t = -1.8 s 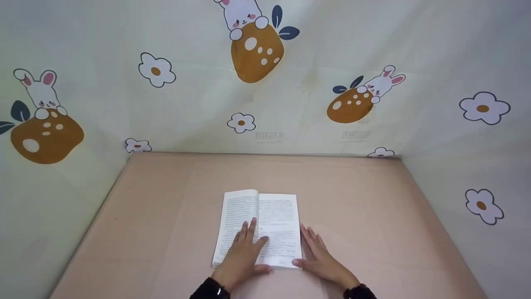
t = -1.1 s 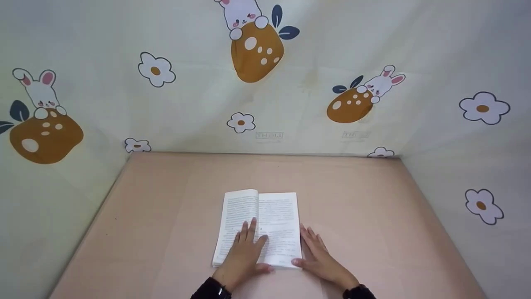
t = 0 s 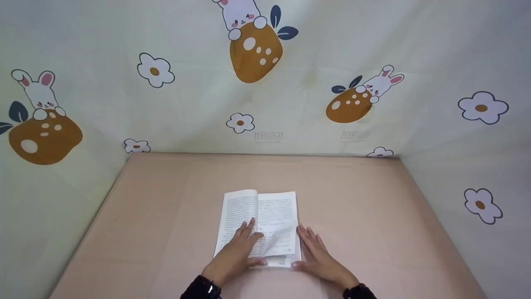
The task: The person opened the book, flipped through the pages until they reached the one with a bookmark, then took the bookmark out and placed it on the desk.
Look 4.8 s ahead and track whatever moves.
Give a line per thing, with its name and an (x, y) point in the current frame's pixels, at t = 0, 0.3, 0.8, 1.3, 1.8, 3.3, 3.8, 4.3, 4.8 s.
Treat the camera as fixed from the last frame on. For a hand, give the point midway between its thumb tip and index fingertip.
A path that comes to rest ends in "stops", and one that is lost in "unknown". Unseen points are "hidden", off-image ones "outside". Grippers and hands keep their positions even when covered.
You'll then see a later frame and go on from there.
left hand: (261, 251) (255, 241) (245, 237) (231, 243) (227, 246) (252, 253) (264, 253) (267, 257) (269, 256)

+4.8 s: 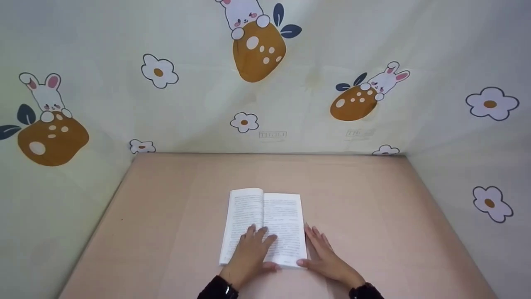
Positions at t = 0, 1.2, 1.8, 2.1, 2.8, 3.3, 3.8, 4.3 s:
left hand: (274, 256) (270, 251) (269, 249) (267, 248) (259, 241) (242, 242) (229, 250) (231, 255)

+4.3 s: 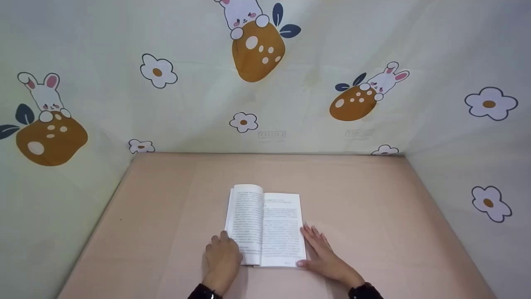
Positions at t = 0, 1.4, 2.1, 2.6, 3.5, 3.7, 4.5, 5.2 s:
left hand: (230, 255) (255, 249) (263, 247) (268, 252) (266, 250) (264, 245) (255, 233) (240, 240)

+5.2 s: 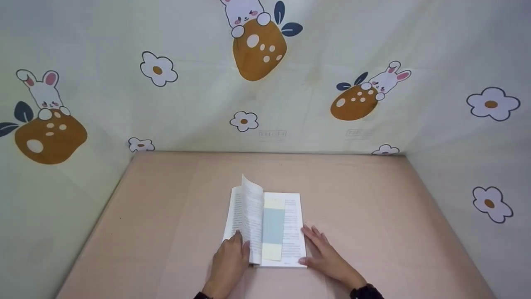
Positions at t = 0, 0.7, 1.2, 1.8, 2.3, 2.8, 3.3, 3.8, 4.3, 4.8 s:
blue and cream bookmark: (273, 228) (273, 228) (273, 228) (273, 228) (273, 228) (273, 228) (272, 226) (274, 225) (287, 226) (311, 225)
left hand: (240, 240) (230, 244) (242, 235) (252, 241) (260, 238) stops

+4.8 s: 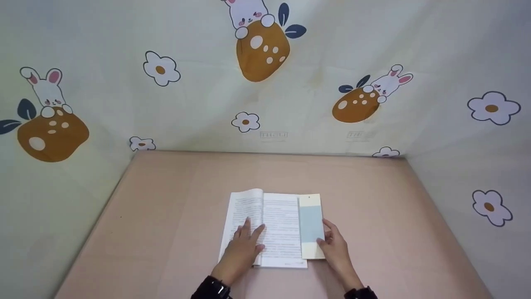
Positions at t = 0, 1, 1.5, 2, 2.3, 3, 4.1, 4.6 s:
paperback book: (263, 229) (263, 229) (262, 229) (263, 230) (262, 230) (262, 229) (267, 226) (276, 227)
blue and cream bookmark: (311, 226) (330, 231) stops
left hand: (261, 239) (261, 239) (261, 239) (261, 239) (261, 239) (261, 239) (256, 231) (267, 225)
right hand: (318, 232) (340, 237) (337, 239) (334, 242) (332, 239) (288, 244) stops

